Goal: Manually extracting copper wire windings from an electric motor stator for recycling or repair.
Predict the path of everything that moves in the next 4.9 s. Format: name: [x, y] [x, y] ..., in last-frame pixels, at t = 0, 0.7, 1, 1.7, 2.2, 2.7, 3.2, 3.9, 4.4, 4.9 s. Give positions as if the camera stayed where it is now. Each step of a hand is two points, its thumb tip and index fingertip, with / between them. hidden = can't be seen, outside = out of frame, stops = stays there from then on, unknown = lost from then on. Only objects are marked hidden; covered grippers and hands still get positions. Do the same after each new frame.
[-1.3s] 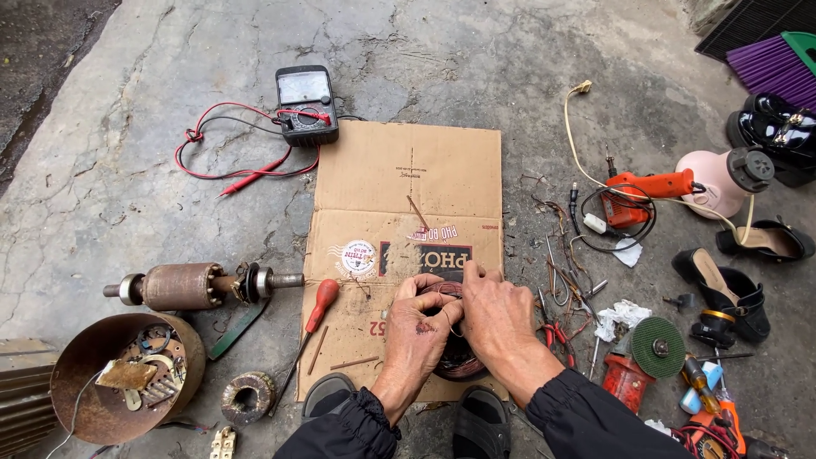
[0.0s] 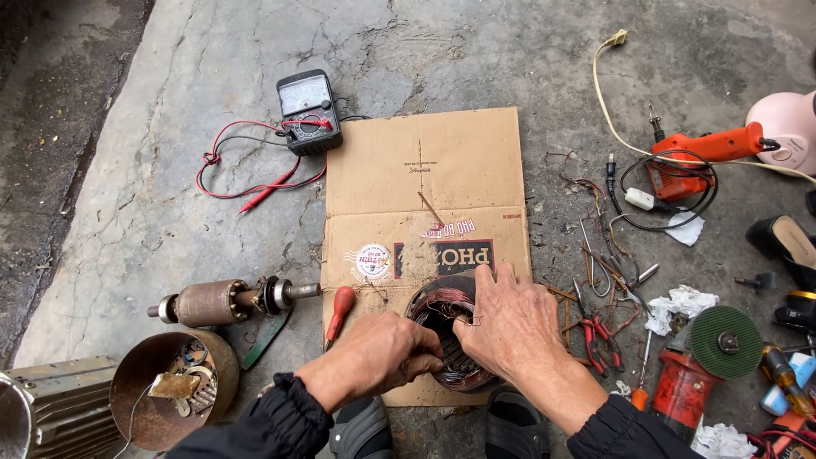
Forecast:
motor stator with copper windings: [459, 334] [445, 321] [439, 317] [443, 323] [442, 329] [449, 341] [436, 343] [433, 346] [449, 339] [451, 333]
left hand: [432, 366]/[431, 365] [414, 345]/[404, 351] [406, 349]/[399, 351] [374, 361]/[375, 361] [407, 356]/[399, 309] [405, 370]/[401, 318] [400, 371]/[402, 322] [388, 377]/[393, 324] [399, 370]/[397, 322] [398, 377]/[393, 325]
right hand: [468, 319]/[490, 292] [454, 317]/[479, 279] [454, 319]/[474, 274] [450, 318]/[475, 274] [451, 341]/[479, 266] [442, 343]/[439, 334] [447, 343]/[449, 332] [459, 340]/[467, 340] [451, 334]/[463, 335] [457, 329]/[469, 326]

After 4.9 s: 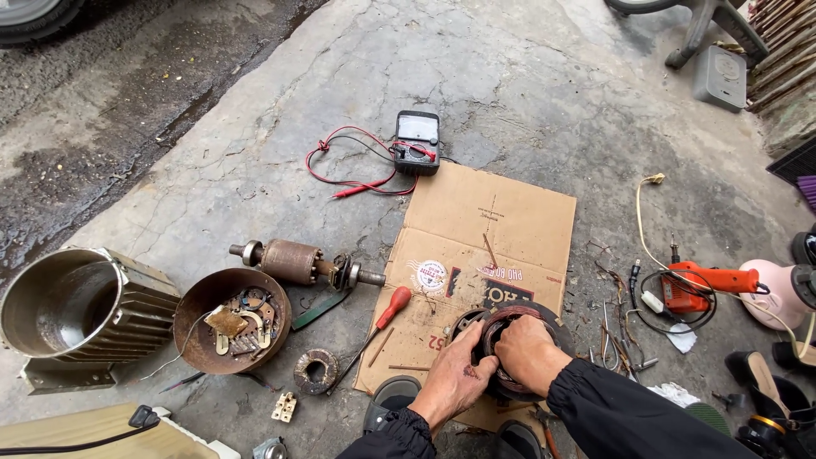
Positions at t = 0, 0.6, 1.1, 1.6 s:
motor stator with copper windings: [520, 349] [515, 342] [516, 337] [522, 332]
left hand: [487, 364]/[484, 323] [484, 360]/[480, 320] [483, 356]/[476, 320] [485, 354]/[473, 309]
right hand: [511, 355]/[520, 356] [531, 346]/[520, 336] [567, 340]/[547, 327] [585, 332]/[554, 342]

